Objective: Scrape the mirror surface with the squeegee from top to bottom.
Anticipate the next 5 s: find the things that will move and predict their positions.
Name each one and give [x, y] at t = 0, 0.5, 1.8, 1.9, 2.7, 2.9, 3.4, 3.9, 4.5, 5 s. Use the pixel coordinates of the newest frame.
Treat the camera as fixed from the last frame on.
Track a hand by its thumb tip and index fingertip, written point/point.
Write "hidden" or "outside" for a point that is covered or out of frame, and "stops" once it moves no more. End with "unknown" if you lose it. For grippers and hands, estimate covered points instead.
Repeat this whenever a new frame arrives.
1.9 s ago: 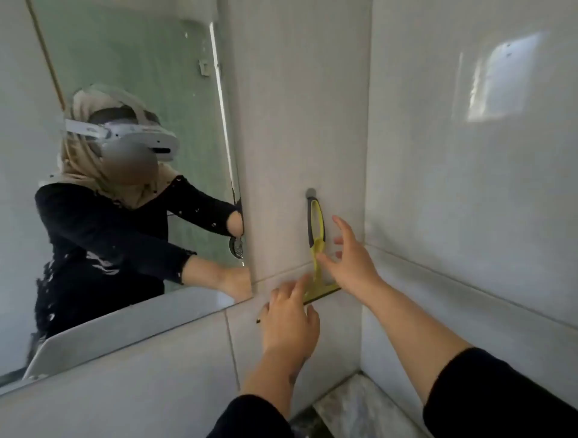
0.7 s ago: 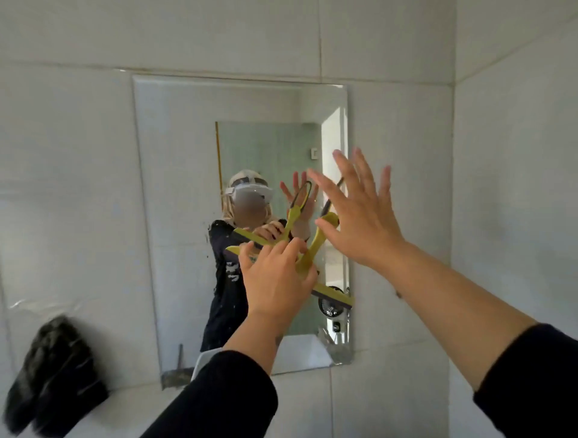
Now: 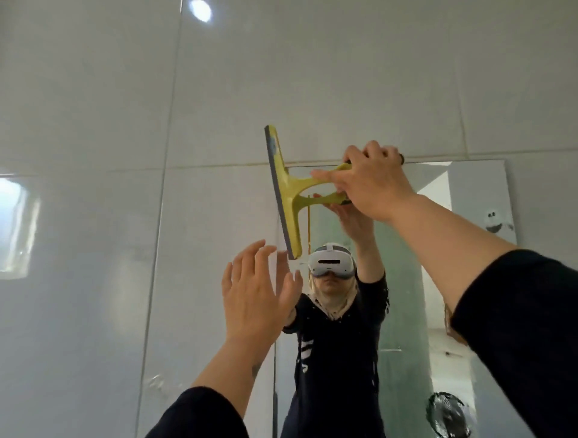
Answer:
yellow-green squeegee: [309, 184] [325, 180] [498, 199] [499, 206] [376, 247] [340, 253] [387, 269] [457, 270] [496, 297] [415, 320]
left hand: [292, 271]/[275, 249] [334, 305]/[302, 260] [362, 328]/[329, 266] [360, 328]/[328, 266] [330, 337]/[297, 284] [325, 333]/[291, 282] [329, 314]/[297, 272] [362, 328]/[337, 275] [361, 332]/[335, 279] [334, 323]/[304, 274]
right hand: [334, 175]/[308, 160] [349, 177]/[325, 160] [524, 214]/[503, 188] [519, 222]/[504, 193] [361, 261]/[383, 237] [331, 273]/[343, 244] [410, 285]/[388, 255] [482, 291]/[458, 258] [505, 329]/[497, 292] [411, 345]/[418, 310]

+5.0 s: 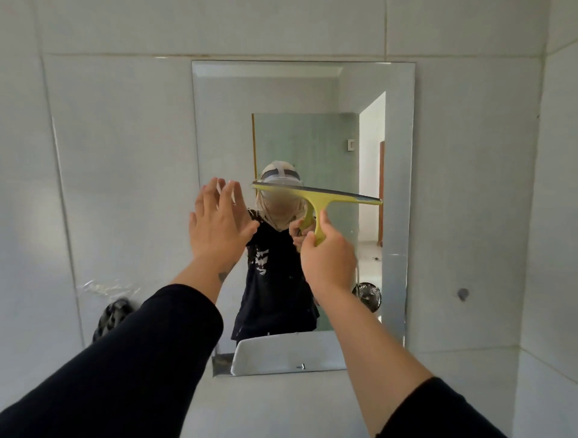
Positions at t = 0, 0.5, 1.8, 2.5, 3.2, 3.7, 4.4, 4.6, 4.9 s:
yellow-green squeegee: [320, 210] [251, 238] [375, 260] [272, 283] [314, 288] [377, 291] [344, 331] [306, 339] [274, 346]
left hand: [256, 219]/[226, 177] [223, 243]/[195, 203] [280, 244]/[260, 210] [232, 259]/[213, 226] [266, 264]/[251, 235] [285, 266]/[263, 234] [266, 275]/[245, 241] [247, 281]/[225, 244] [226, 292]/[205, 255]
right hand: [315, 229]/[325, 203] [270, 258]/[251, 227] [372, 282]/[376, 255] [273, 305]/[277, 271] [341, 310]/[317, 279] [391, 316]/[381, 285] [340, 355]/[343, 327] [303, 364]/[310, 333] [270, 373]/[280, 338]

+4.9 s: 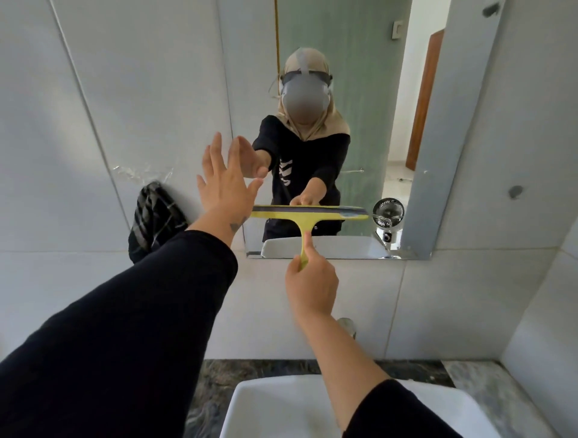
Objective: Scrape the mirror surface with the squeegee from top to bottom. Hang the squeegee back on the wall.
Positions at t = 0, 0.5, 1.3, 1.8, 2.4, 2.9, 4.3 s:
yellow-green squeegee: [306, 229] [326, 238] [415, 253] [392, 273] [306, 282] [304, 303] [513, 277]
left hand: [257, 177]/[233, 136] [285, 192]/[265, 150] [333, 198]/[319, 154] [330, 198]/[318, 155] [266, 212]/[249, 168] [274, 250]/[265, 223] [425, 281]/[435, 276]
right hand: [302, 252]/[312, 223] [344, 265]/[332, 229] [414, 279]/[412, 246] [384, 297]/[388, 272] [297, 301]/[304, 280] [313, 319]/[305, 289] [538, 208]/[543, 209]

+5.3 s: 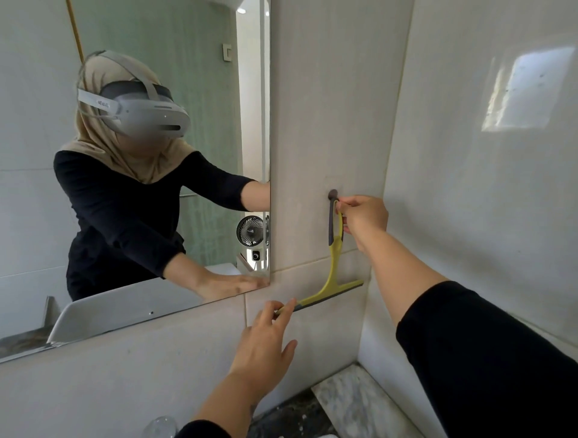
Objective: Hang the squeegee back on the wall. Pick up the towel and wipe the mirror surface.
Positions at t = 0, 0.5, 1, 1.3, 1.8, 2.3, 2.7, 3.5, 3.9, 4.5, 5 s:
left hand: [297, 334]/[294, 291] [243, 328]/[250, 286] outside outside unknown
right hand: [336, 204]/[333, 201] [285, 204]/[283, 191] outside outside outside unknown

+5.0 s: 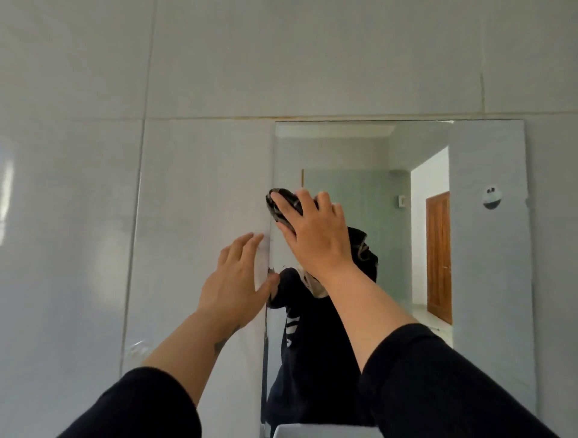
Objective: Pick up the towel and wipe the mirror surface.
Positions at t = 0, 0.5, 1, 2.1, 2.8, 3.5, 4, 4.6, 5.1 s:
dark plaid towel: [316, 230] [448, 240] [499, 288] [335, 318] [508, 366] [354, 373] outside outside outside
left hand: [278, 271]/[260, 225] [311, 293]/[283, 238] [303, 304]/[279, 239] [282, 335]/[264, 274] [314, 353]/[280, 288] [291, 344]/[276, 291] [268, 404]/[257, 351] [295, 433]/[269, 377] outside/[266, 386]
right hand: [284, 222]/[281, 194] [420, 218]/[425, 191] [486, 248]/[509, 231] [310, 308]/[307, 278] [494, 327]/[515, 305] [325, 346]/[334, 315] [295, 423]/[285, 389] [481, 437]/[501, 409] outside

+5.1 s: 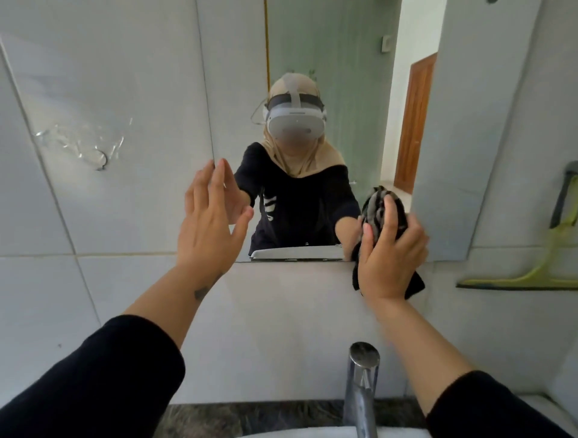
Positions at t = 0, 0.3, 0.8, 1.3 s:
dark plaid towel: [387, 242] [294, 241] [153, 240] [95, 201]
left hand: [249, 207]/[218, 158] [220, 219]/[203, 175] [112, 211]/[101, 179] [70, 155]/[60, 175]
right hand: [370, 220]/[392, 197] [265, 234]/[266, 201] [142, 194]/[142, 171] [116, 179]/[103, 153]

